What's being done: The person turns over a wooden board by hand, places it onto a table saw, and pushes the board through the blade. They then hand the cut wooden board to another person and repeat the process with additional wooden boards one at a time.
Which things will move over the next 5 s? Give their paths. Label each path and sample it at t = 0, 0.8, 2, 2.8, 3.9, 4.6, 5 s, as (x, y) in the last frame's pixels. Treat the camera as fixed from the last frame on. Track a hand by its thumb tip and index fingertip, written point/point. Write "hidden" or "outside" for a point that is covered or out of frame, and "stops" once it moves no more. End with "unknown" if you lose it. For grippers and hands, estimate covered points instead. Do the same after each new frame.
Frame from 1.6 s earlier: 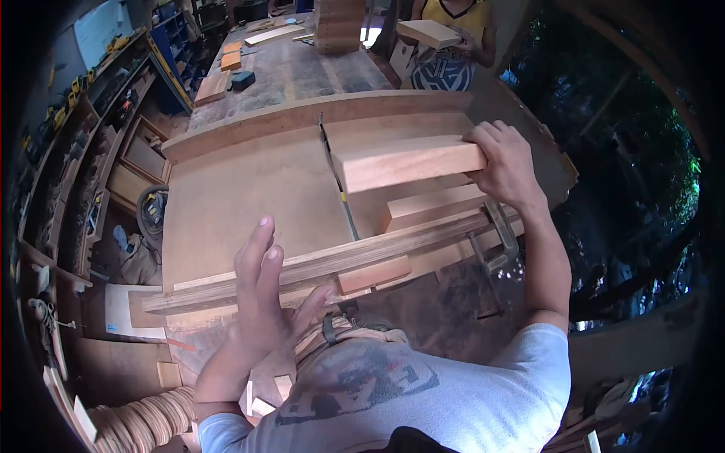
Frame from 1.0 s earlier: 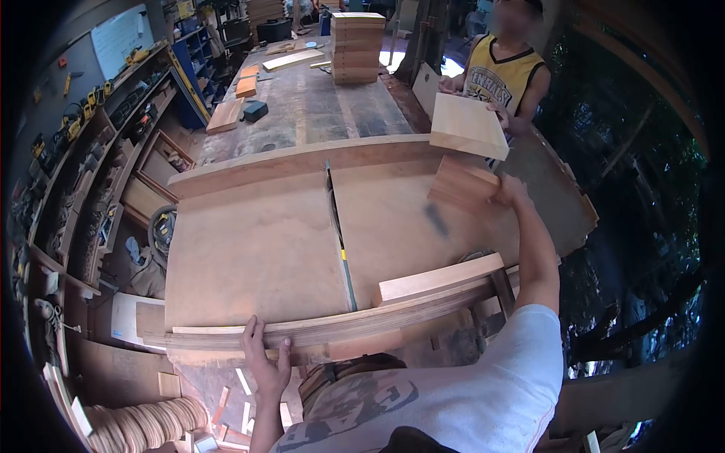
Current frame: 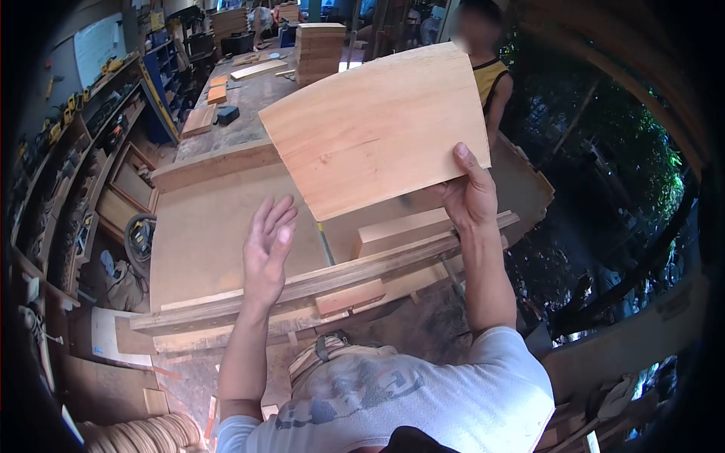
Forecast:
pale wooden board with a knot: (379, 130) (268, 314) (241, 319) (251, 322) (286, 257) (299, 258) (300, 260)
plywood crosscut sled with clamped stop block: (317, 236) (317, 236) (317, 236) (317, 236) (318, 205) (316, 209) (314, 211)
left hand: (290, 226)/(270, 197) (218, 320)/(204, 323) (195, 344)/(199, 330) (157, 317)/(198, 303) (257, 257)/(255, 263) (272, 261)/(260, 272) (272, 270)/(253, 276)
right hand: (458, 145)/(448, 129) (334, 270)/(342, 221) (314, 321)/(313, 310) (319, 289)/(305, 273) (436, 218)/(438, 212) stops

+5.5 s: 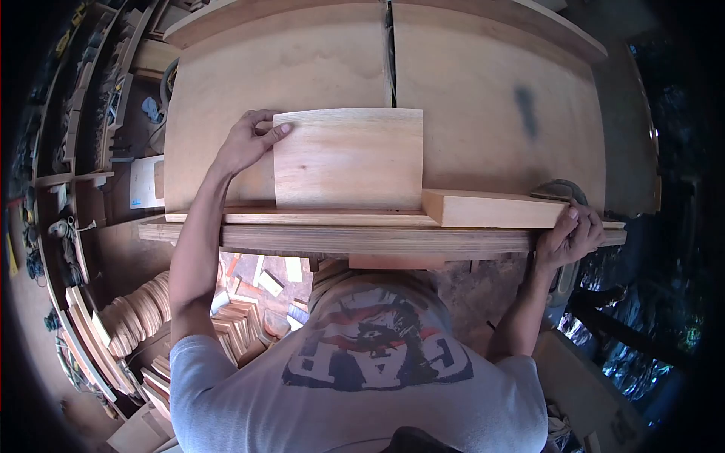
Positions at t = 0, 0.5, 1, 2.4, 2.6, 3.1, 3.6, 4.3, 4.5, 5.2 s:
pale wooden board with a knot: (349, 159) (338, 177) (328, 200) (323, 202) (324, 205) (344, 154) (351, 159) (351, 157) (349, 161) (348, 165)
plywood crosscut sled with clamped stop block: (391, 104) (387, 116) (372, 127) (369, 122) (372, 126) (394, 104) (410, 103) (395, 104) (389, 120) (383, 155)
left hand: (290, 129)/(273, 119) (270, 201)/(267, 166) (265, 237)/(265, 231) (266, 250)/(267, 250) (263, 250)/(260, 251) (274, 128)/(282, 119) (303, 132)/(286, 132) (304, 266)/(287, 181) (296, 256)/(292, 178) (288, 252)/(308, 209)
right hand: (571, 209)/(571, 200) (573, 209)/(571, 200) (573, 207)/(573, 197) (574, 208)/(573, 197) (573, 208)/(571, 197) (574, 209)/(573, 199) (572, 207)/(571, 195) (500, 246)/(505, 233) (480, 238)/(483, 232) (485, 229)/(485, 229)

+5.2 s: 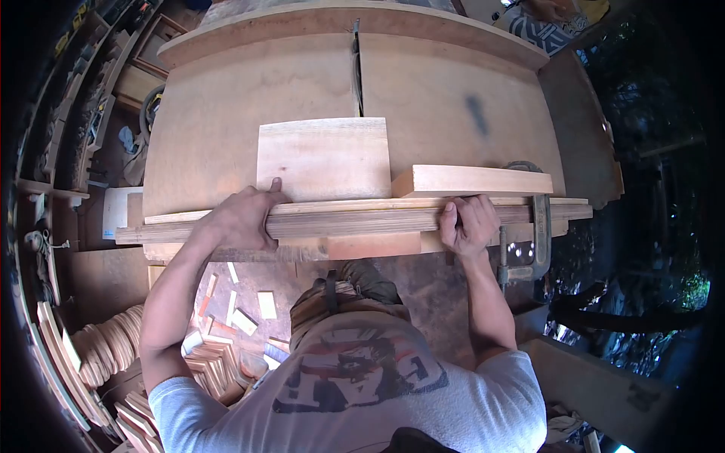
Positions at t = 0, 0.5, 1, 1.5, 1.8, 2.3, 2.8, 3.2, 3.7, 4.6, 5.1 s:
pale wooden board with a knot: (324, 160) (330, 143) (323, 138) (320, 94) (324, 71) (327, 37) (326, 27) (319, 128) (319, 158) (532, 73) (555, 67)
plywood crosscut sled with clamped stop block: (360, 113) (362, 111) (356, 104) (353, 64) (354, 45) (355, 17) (354, 7) (356, 88) (352, 102) (361, 116) (368, 106)
left hand: (268, 244)/(287, 203) (266, 244)/(287, 200) (261, 234)/(286, 192) (262, 171)/(284, 141) (265, 138)/(286, 112) (271, 85)/(286, 68) (271, 70)/(288, 51) (267, 217)/(277, 164) (269, 151)/(252, 117) (230, 235)/(194, 203) (246, 231)/(226, 212)
right hand: (453, 202)/(453, 203) (453, 196)/(453, 186) (451, 187)/(451, 177) (448, 127)/(446, 131) (442, 98)/(441, 101) (429, 51)/(431, 55) (420, 38)/(424, 41) (450, 174)/(452, 176) (480, 219)/(484, 216) (564, 107)/(582, 92) (570, 83)/(585, 81)

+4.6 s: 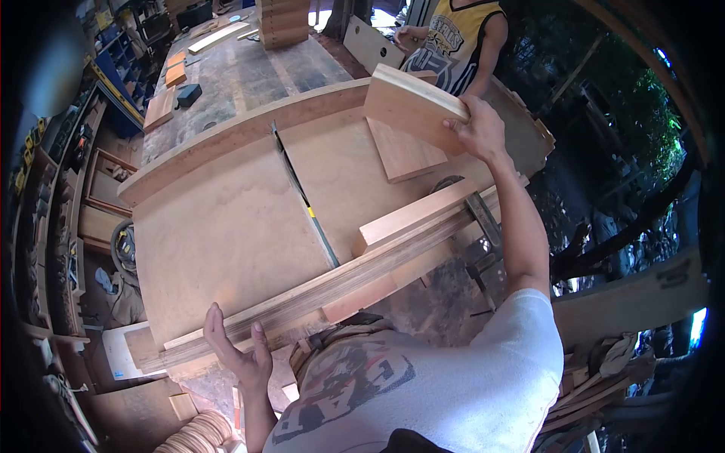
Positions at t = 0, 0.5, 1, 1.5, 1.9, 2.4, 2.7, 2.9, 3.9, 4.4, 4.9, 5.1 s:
pale wooden board with a knot: (416, 109) (438, 84) (422, 22) hidden hidden hidden hidden hidden hidden hidden hidden hidden
reddish-brown wooden board: (406, 149) (406, 149) (404, 142) (386, 136) (360, 131) (353, 114) (327, 91) (299, 176) (210, 315) (234, 251) (294, 254) (294, 258)
plywood crosscut sled with clamped stop block: (308, 206) (309, 196) (303, 184) (300, 185) (299, 185) (296, 192) (314, 193) stops
left hand: (250, 325)/(214, 309) (258, 322)/(238, 312) (254, 319)/(240, 310) (257, 316)/(245, 308) (255, 314)/(246, 306) (257, 316)/(247, 308) (225, 313)/(216, 292) (207, 281)/(220, 245) (170, 367)/(162, 337) (182, 270)/(173, 260) (261, 249)/(251, 255) (268, 260)/(236, 266)
right hand: (448, 122)/(458, 101) (454, 91)/(466, 81) (392, 130)/(417, 116) (394, 115)/(423, 121) (390, 125)/(394, 139) (380, 94)/(388, 101) (371, 113)/(367, 81) (364, 208)/(346, 213) (263, 326)/(258, 291) (338, 321)/(330, 298) (417, 243)/(417, 229) (430, 227)/(429, 219)

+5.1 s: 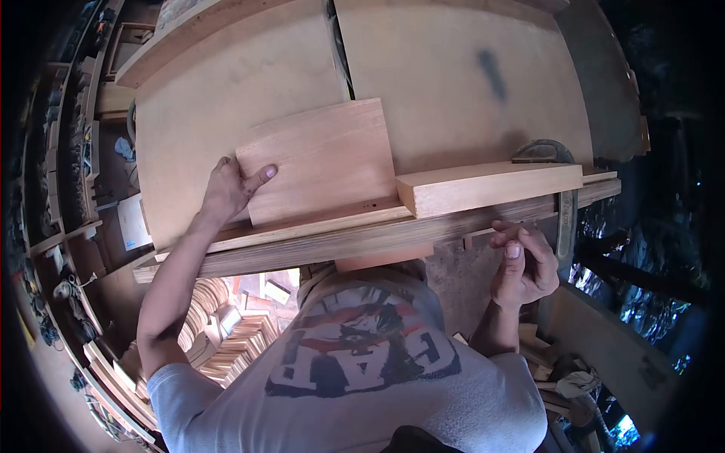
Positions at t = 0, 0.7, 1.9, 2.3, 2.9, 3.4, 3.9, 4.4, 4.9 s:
reddish-brown wooden board: (318, 162) (319, 161) (316, 162) (310, 167) (299, 182) (215, 355) (189, 251) (306, 162) (323, 163)
plywood crosscut sled with clamped stop block: (356, 96) (344, 90) (336, 99) (311, 108) (314, 106) (314, 106) (314, 106) (314, 106) (350, 101)
left hand: (278, 172)/(241, 166) (281, 188)/(245, 182) (283, 272)/(292, 200) (238, 148)/(229, 127) (248, 207)/(224, 163) (222, 380)/(175, 411) (124, 291)/(103, 242) (258, 122)/(251, 132) (295, 128)/(278, 126)
right hand: (514, 243)/(518, 229) (461, 211)/(463, 204) (456, 205)/(462, 190) (456, 207)/(456, 198) (455, 263)/(461, 257) (277, 372)/(267, 392) (271, 328)/(265, 291) (389, 283)/(400, 252) (468, 229)/(471, 223)

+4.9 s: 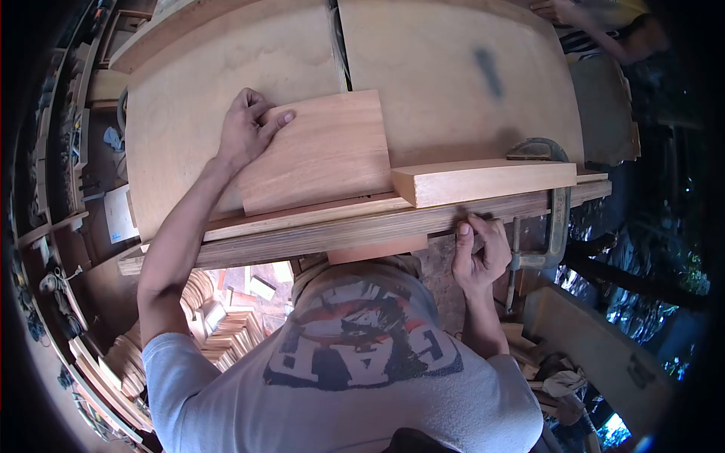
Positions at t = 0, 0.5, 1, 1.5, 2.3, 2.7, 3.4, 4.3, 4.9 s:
reddish-brown wooden board: (317, 153) (312, 148) (310, 149) (310, 150) (307, 151) (305, 154) (292, 80) outside (289, 1)
plywood crosscut sled with clamped stop block: (350, 88) (347, 87) (345, 86) (345, 85) (346, 88) (341, 90) (331, 32) outside outside
left hand: (291, 116)/(273, 113) (292, 265)/(294, 192) (284, 249)/(292, 172) (281, 195)/(269, 140) (317, 220)/(303, 146) (301, 253)/(309, 185) (280, 181)/(300, 119) (267, 61)/(291, 26) (273, 75)/(293, 33)
right hand: (465, 222)/(468, 215) (465, 202)/(468, 192) (466, 197)/(469, 179) (466, 196)/(467, 184) (464, 196)/(466, 180) (468, 196)/(468, 189) (463, 113)/(460, 115) (432, 5)/(428, 7) (434, 15)/(433, 19)

